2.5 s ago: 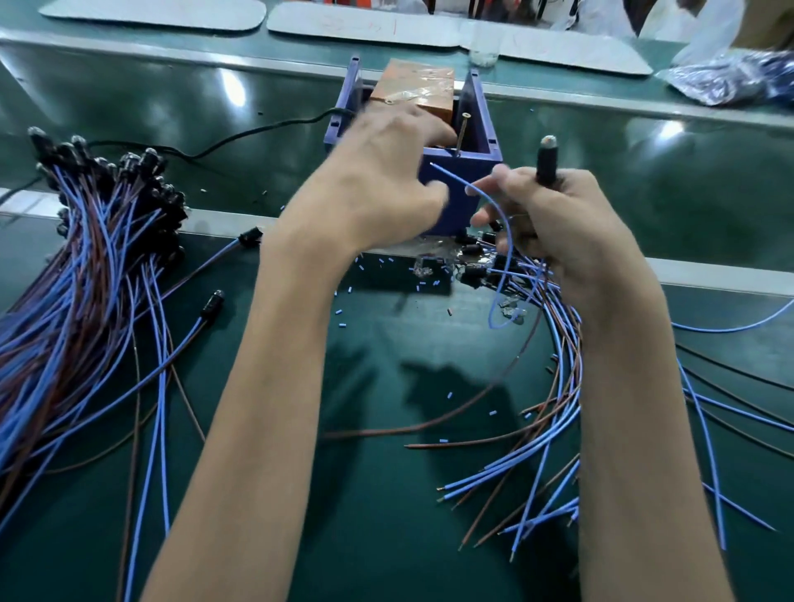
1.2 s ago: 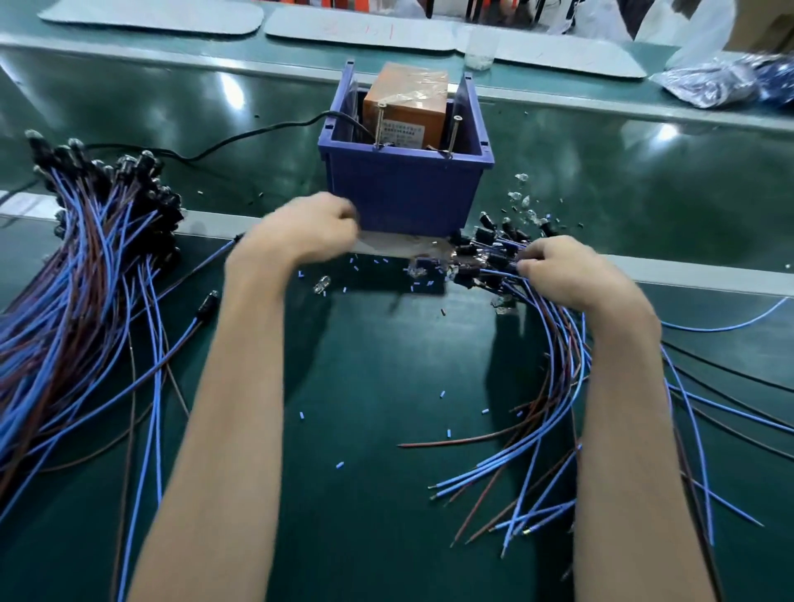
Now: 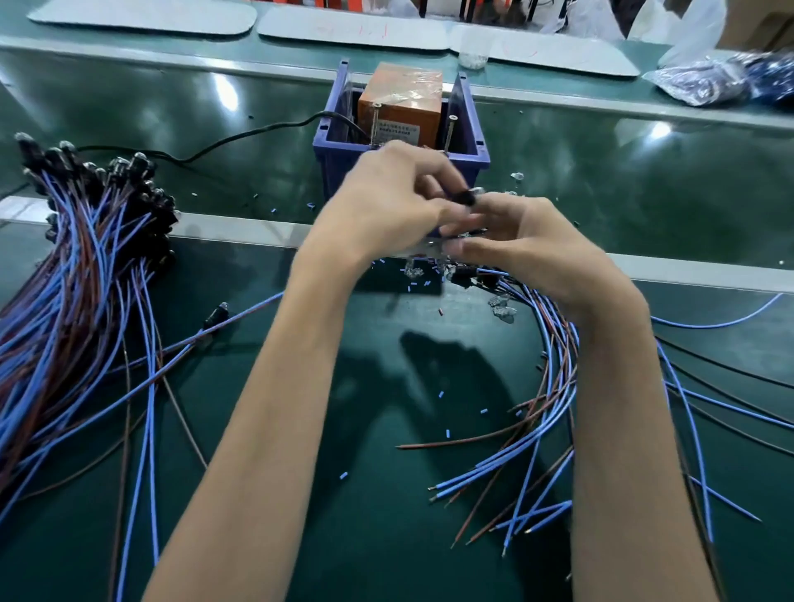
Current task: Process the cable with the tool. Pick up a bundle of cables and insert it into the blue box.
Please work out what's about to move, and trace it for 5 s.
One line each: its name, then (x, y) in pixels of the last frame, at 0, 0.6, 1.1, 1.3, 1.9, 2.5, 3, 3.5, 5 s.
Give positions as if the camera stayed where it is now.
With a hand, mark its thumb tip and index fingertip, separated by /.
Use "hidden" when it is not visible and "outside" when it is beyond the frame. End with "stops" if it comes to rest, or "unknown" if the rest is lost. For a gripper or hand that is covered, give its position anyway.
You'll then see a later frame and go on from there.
blue and brown cable with bulb socket: (275, 299) (338, 268) (452, 215) (393, 177) (478, 269) (480, 298) (507, 331) (502, 337) (492, 338)
left hand: (464, 210)/(470, 199) (500, 158)/(461, 201) (505, 173)/(444, 170) (485, 131)/(408, 123) (356, 138)/(285, 108) (401, 158)/(409, 189) (462, 216)/(456, 248) (455, 230)/(450, 258) (465, 190)/(483, 210)
right hand: (447, 256)/(442, 228) (482, 188)/(464, 195) (529, 132)/(518, 144) (549, 124)/(523, 142) (551, 176)/(531, 186) (518, 178)/(496, 178) (520, 158)/(501, 176) (496, 194)/(509, 198) (476, 180)/(475, 200)

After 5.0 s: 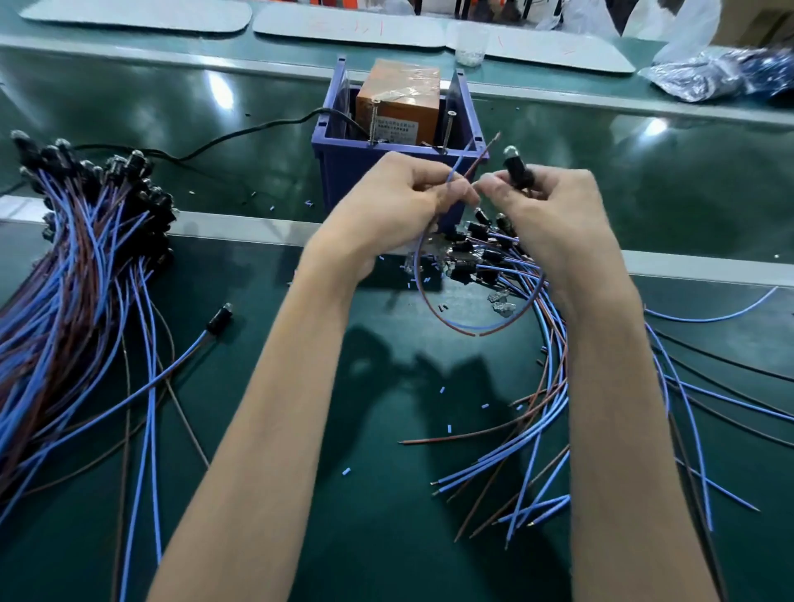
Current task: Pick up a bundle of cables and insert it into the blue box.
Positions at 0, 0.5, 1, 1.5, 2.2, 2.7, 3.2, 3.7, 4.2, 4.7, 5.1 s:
blue and brown cable with bulb socket: (496, 329) (485, 312) (498, 301) (508, 306) (507, 302) (504, 289) (493, 278) (469, 280) (461, 283) stops
left hand: (465, 185)/(483, 206) (474, 133)/(489, 138) (455, 122)/(493, 152) (439, 188)/(460, 173) (441, 178)/(475, 161) (438, 129)/(437, 143) (350, 131)/(366, 128) (331, 151)/(350, 155) (336, 155)/(356, 156) stops
right hand: (476, 176)/(475, 196) (450, 197)/(445, 188) (485, 160)/(476, 178) (534, 135)/(534, 140) (536, 160)/(518, 142) (534, 159)/(535, 130) (523, 181)/(510, 154) (498, 188)/(484, 167) (481, 193)/(464, 172) (480, 195)/(467, 179) (478, 196)/(467, 182)

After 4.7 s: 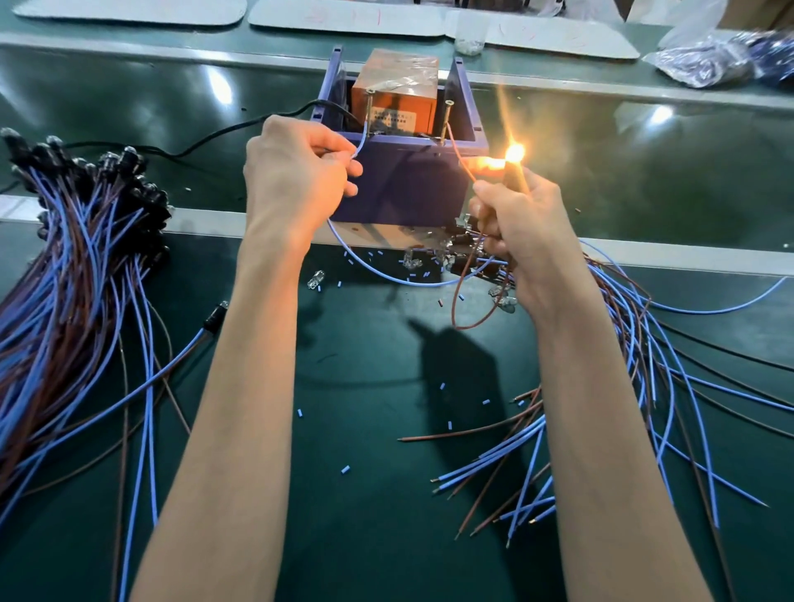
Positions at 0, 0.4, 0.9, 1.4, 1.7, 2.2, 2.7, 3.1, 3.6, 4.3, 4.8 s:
blue and brown cable with bulb socket: (462, 279) (462, 279) (461, 280) (462, 299) (458, 305) (507, 278) (598, 315) (573, 315) hidden hidden hidden
blue and brown cable with bulb socket: (143, 385) (143, 385) (143, 385) (143, 385) (143, 385) (143, 385) (143, 385) (143, 385) (182, 353) (336, 293) (283, 328)
left hand: (335, 151)/(356, 151) (337, 150)/(356, 151) (338, 150)/(356, 152) (397, 138)/(407, 169) (417, 162)/(428, 177) (481, 190)/(444, 114) (576, 378)/(566, 393) (334, 286)/(332, 260) (232, 327)/(241, 295) (450, 201)/(452, 179) (465, 178)/(454, 177)
right hand: (479, 187)/(465, 170) (477, 187)/(465, 173) (475, 188)/(463, 178) (459, 186)/(440, 178) (451, 177)/(435, 194) (551, 133)/(545, 131) (598, 161)/(556, 101) (520, 238)/(513, 222) (485, 230)/(488, 222) (413, 229)/(408, 215) (438, 216)/(433, 221)

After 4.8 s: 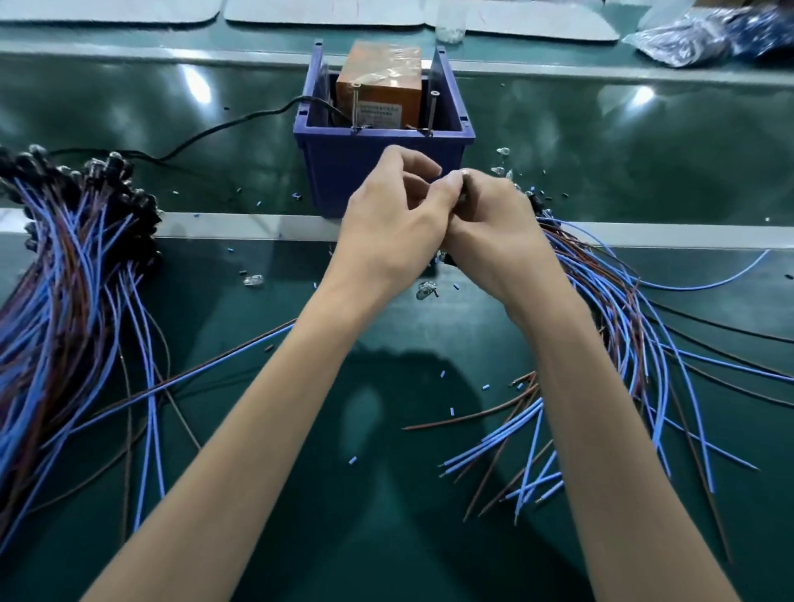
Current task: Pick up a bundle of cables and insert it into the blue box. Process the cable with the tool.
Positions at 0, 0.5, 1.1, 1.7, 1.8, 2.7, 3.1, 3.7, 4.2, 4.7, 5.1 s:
blue and brown cable with bulb socket: (288, 326) (345, 295) (349, 271) (384, 232) (380, 264) (435, 409) (421, 403) (416, 417) (418, 417) (427, 382) (444, 390)
left hand: (454, 171)/(443, 170) (454, 183)/(444, 186) (443, 134)/(439, 172) (389, 205)/(375, 231) (375, 248)/(369, 228) (421, 388)/(456, 342) (369, 360)/(328, 266) (359, 349)/(386, 287) (354, 358)/(394, 302) (359, 359)/(400, 315) (384, 353)/(427, 321)
right hand: (429, 209)/(425, 215) (444, 200)/(429, 201) (434, 151)/(429, 157) (431, 161)/(428, 178) (423, 192)/(414, 212) (435, 278)/(418, 298) (410, 291)/(390, 310) (440, 285)/(405, 301) (454, 272)/(421, 278) (444, 229)/(434, 243) (467, 244)/(456, 253)

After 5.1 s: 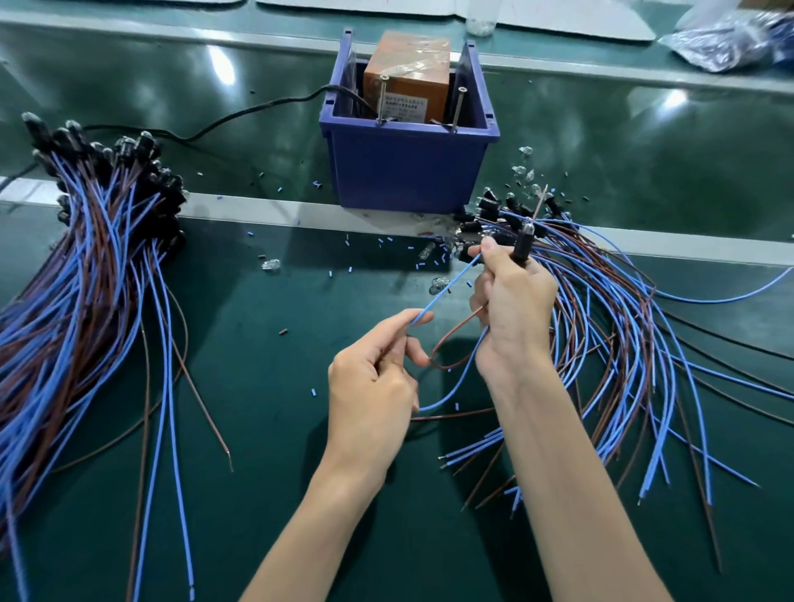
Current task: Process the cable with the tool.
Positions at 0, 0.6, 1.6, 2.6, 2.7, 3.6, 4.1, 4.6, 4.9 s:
blue and brown cable with bulb socket: (453, 385) (447, 433) (455, 276) (461, 288) (466, 286) (469, 292) (454, 286) (454, 283) (451, 279)
left hand: (394, 344)/(439, 316) (382, 344)/(401, 318) (337, 198)/(344, 169) (371, 194)/(371, 161) (373, 202)/(375, 161) (380, 209)/(385, 159) (360, 202)/(384, 151) (356, 206)/(381, 151) (338, 197)/(337, 136)
right hand: (483, 242)/(472, 250) (471, 266)/(440, 282) (475, 167)/(468, 142) (481, 168)/(463, 148) (476, 171)/(458, 152) (485, 165)/(469, 146) (477, 164)/(464, 142) (475, 168)/(456, 145) (474, 167)/(471, 166)

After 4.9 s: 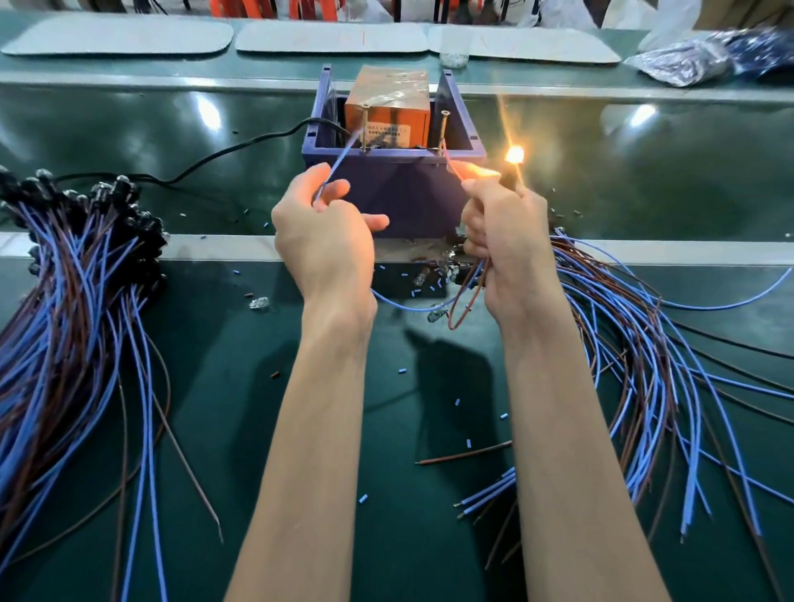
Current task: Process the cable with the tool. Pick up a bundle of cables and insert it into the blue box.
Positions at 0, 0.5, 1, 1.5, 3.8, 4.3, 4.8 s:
blue and brown cable with bulb socket: (452, 304) (457, 305) (455, 305) (474, 313) hidden hidden hidden
bundle of blue and brown cables: (62, 320) (62, 320) (62, 320) (62, 320) hidden (86, 345) (91, 351)
left hand: (327, 228)/(322, 167) (340, 240)/(350, 178) (337, 238)/(350, 182) (389, 196)/(369, 162) unknown
right hand: (465, 188)/(462, 187) (466, 190)/(444, 169) (462, 190)/(474, 199) (447, 195)/(427, 217) (452, 245)/(455, 256) (448, 246)/(451, 254) (449, 247)/(451, 244)

